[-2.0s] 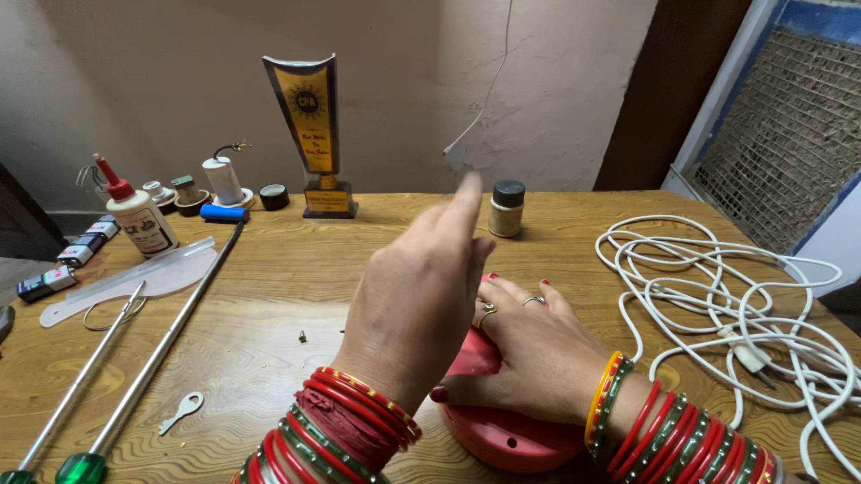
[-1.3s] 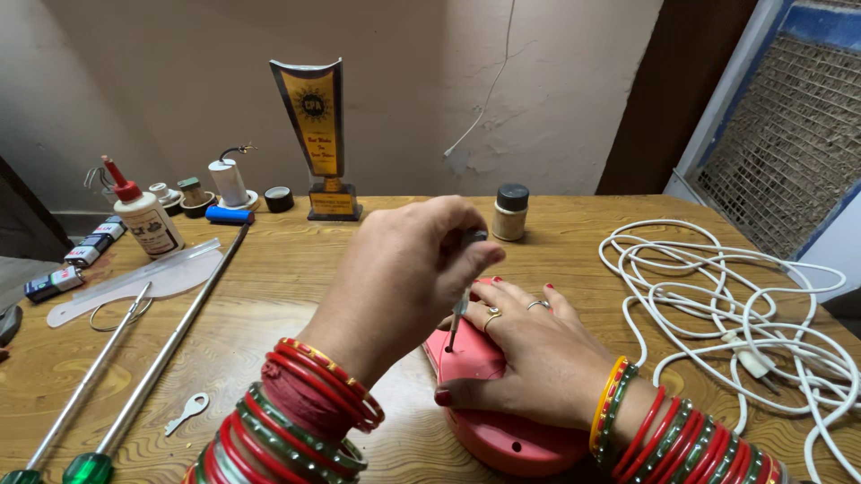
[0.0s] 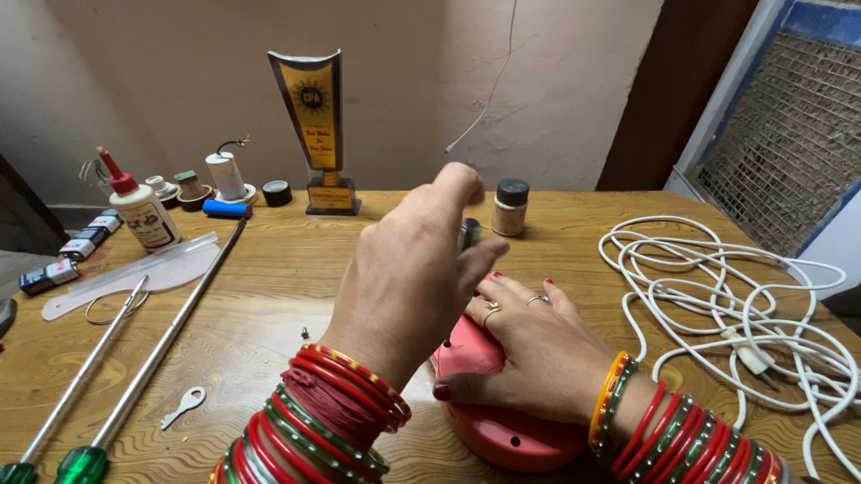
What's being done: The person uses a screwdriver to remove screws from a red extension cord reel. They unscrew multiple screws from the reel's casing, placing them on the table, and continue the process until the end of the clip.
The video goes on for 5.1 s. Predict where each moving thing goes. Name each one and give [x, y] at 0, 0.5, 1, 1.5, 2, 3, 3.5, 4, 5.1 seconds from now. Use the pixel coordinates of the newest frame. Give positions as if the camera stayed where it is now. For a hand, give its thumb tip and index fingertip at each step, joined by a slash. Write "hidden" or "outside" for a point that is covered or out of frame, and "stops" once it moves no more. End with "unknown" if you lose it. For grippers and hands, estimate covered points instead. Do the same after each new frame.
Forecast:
small clear-blue tester screwdriver: [461, 276] [484, 247] [461, 277] [459, 282] [456, 288] [456, 280] [456, 276] [464, 282] [489, 250]
left hand: [502, 239]/[467, 207] [501, 251]/[496, 227] [501, 243]/[444, 230] [483, 228]/[463, 212] [490, 244]/[466, 238] [486, 255]/[485, 208] [491, 252]/[458, 223] [478, 245]/[482, 216] [501, 259]/[493, 236]

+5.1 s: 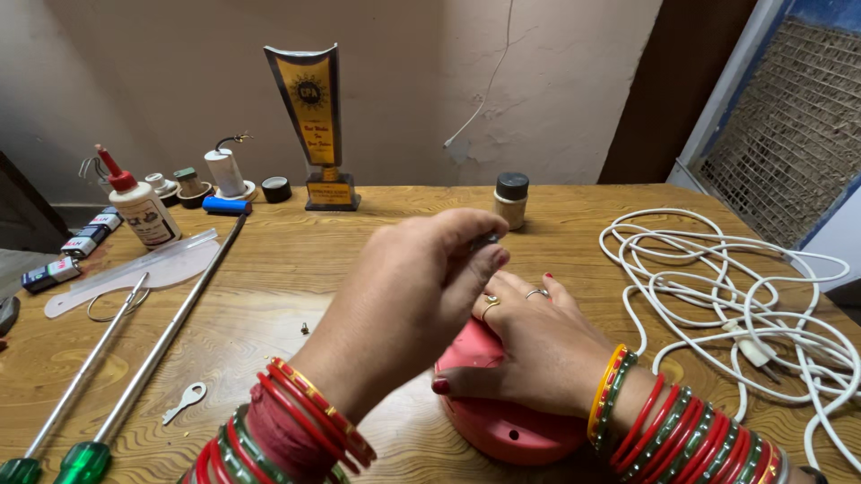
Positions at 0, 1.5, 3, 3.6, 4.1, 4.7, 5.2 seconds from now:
small clear-blue tester screwdriver: [484, 245] [456, 274] [274, 354] [274, 354] [274, 354] [274, 354] hidden
shorter green-handled screwdriver: [74, 382] [74, 382] [74, 382] [68, 369] [63, 360] outside [278, 214]
left hand: [497, 254]/[490, 231] [501, 244]/[459, 233] [311, 290]/[266, 314] [164, 307]/[139, 322] [81, 307]/[79, 311] [36, 270]/[55, 247] [403, 254]/[426, 240]
right hand: [436, 387]/[447, 306] [446, 390]/[453, 305] [446, 381]/[459, 288] [442, 351]/[457, 275] [463, 341]/[479, 275] [456, 326]/[470, 262] [465, 269]/[458, 242]

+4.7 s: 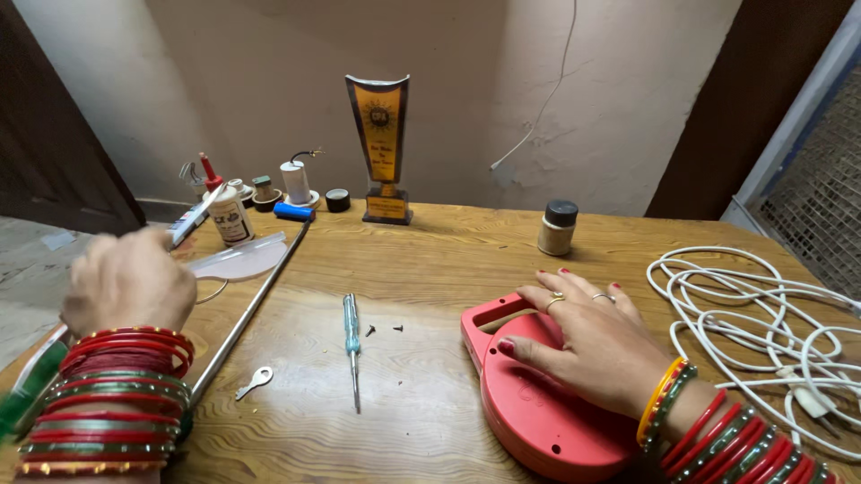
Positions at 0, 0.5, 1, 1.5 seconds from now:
shorter green-handled screwdriver: [118, 285] [387, 231] [444, 141] [399, 178]
left hand: [158, 261]/[171, 243] [476, 273]/[496, 262] [401, 134]/[386, 127] [370, 126]/[387, 176]
right hand: [512, 346]/[526, 286] [528, 292]/[520, 266] [540, 268]/[525, 277] [511, 333]/[513, 301]

